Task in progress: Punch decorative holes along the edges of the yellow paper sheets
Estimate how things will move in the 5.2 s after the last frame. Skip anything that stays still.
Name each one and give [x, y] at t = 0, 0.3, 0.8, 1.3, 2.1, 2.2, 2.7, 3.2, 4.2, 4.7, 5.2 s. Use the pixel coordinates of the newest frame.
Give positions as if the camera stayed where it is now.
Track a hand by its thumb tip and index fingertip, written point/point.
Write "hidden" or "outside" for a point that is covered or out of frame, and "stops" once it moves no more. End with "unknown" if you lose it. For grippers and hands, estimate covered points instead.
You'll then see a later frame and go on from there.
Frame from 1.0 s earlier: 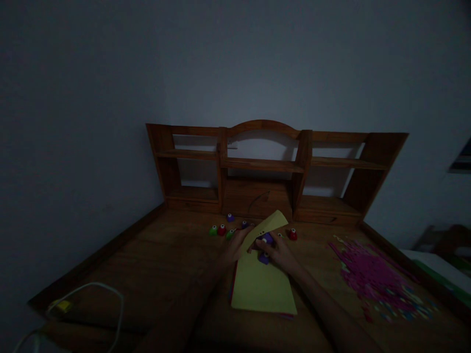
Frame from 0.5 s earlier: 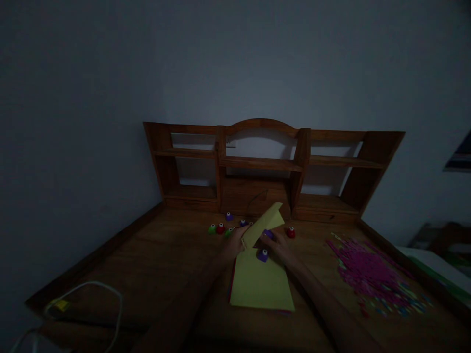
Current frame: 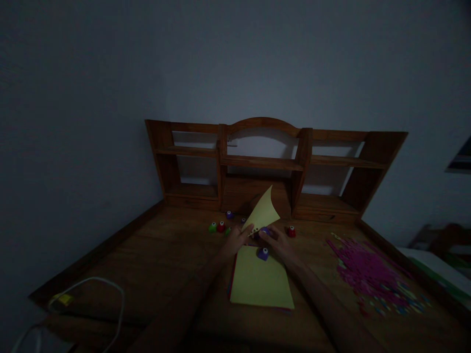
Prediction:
yellow paper sheet with punched edges: [263, 218] [262, 215] [268, 227] [265, 228] [252, 215] [252, 214] [254, 215] [254, 214] [256, 211] [251, 206] [248, 202]
right hand: [261, 232]/[262, 233] [263, 230]/[261, 235] [265, 231]/[264, 234] [264, 233]/[263, 237] [264, 226]/[264, 239] [263, 227]/[264, 241] [262, 227]/[265, 243] [261, 228]/[269, 245] [265, 225]/[272, 242] [265, 227]/[263, 232] [263, 228]/[261, 227]

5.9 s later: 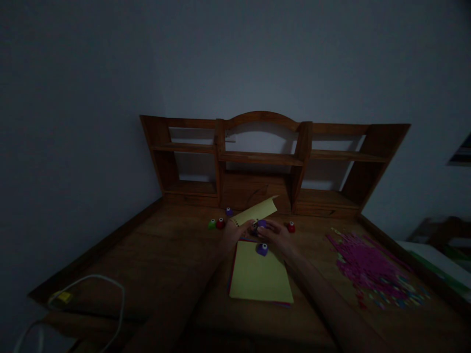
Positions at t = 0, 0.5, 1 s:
yellow paper sheet with punched edges: [255, 211] [247, 205] [244, 199]
left hand: [253, 221]/[250, 224] [246, 213]/[250, 223] [253, 220]/[251, 223]

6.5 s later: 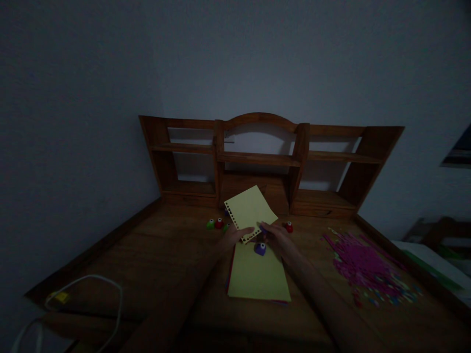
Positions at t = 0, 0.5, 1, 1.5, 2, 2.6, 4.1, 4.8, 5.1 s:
yellow paper sheet with punched edges: [249, 211] [250, 211] [251, 211] [251, 211] [253, 206] [250, 200] [236, 198] [235, 199] [240, 200]
purple craft punch: [263, 228] [263, 229] [263, 229] [262, 230] [260, 226] [262, 225] [278, 219] [267, 227] [265, 230]
left hand: [254, 229]/[252, 219] [254, 229]/[252, 219] [255, 230]/[252, 221] [255, 229]/[254, 220] [256, 226]/[256, 236] [247, 217]/[247, 228] [239, 211]/[242, 224] [240, 211]/[242, 224] [248, 217]/[246, 227]
right hand: [262, 223]/[264, 231] [262, 224]/[264, 231] [261, 225]/[264, 233] [262, 224]/[264, 229] [263, 223]/[261, 228] [262, 225]/[260, 223] [276, 218]/[276, 213] [264, 226]/[263, 223] [263, 229]/[261, 225]

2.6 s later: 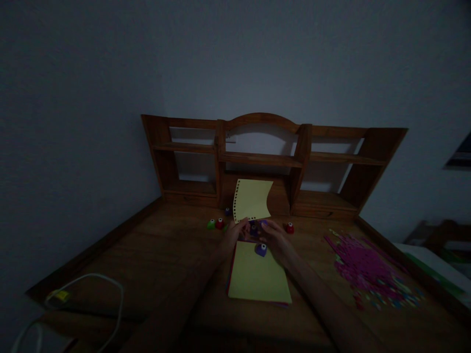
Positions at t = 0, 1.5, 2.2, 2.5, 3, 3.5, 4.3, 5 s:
yellow paper sheet with punched edges: [251, 200] [237, 198] [236, 199] [241, 200] [245, 201] [246, 203] hidden [251, 204]
purple craft punch: [263, 226] [279, 220] [268, 228] [266, 231] [265, 232] stops
left hand: [248, 217]/[248, 229] [240, 211]/[243, 224] [241, 211]/[243, 224] [249, 218]/[247, 227] [253, 221]/[250, 228] [253, 224]/[249, 228] unknown
right hand: [264, 225]/[262, 223] [277, 218]/[277, 213] [265, 227]/[264, 224] [264, 229]/[262, 226] [264, 231]/[262, 226] stops

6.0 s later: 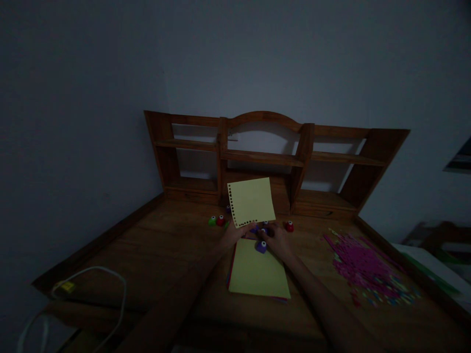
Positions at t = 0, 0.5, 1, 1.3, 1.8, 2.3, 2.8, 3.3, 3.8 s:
yellow paper sheet with punched edges: [251, 201] [251, 201] [222, 191] [209, 192] [212, 194] [208, 196] [207, 199] [205, 200] hidden
left hand: [256, 224]/[251, 221] [255, 224]/[250, 216] [232, 204]/[233, 209] [219, 200]/[225, 206] [222, 201]/[228, 210] [218, 202]/[226, 208] [215, 202]/[225, 210] [212, 202]/[221, 210] unknown
right hand: [263, 231]/[261, 227] [263, 231]/[262, 227] [264, 227]/[262, 225] [265, 225]/[263, 225] [283, 215]/[277, 222] [297, 212]/[288, 218] [286, 215]/[282, 221] [316, 209]/[308, 210] [286, 225]/[290, 230]

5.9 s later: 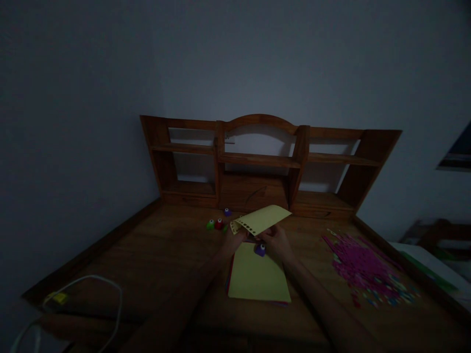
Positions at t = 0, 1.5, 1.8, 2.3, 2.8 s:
yellow paper sheet with punched edges: [261, 219] [253, 213] stops
red craft punch: [269, 231] [260, 228] stops
right hand: [255, 232]/[261, 230] [262, 225]/[261, 227] stops

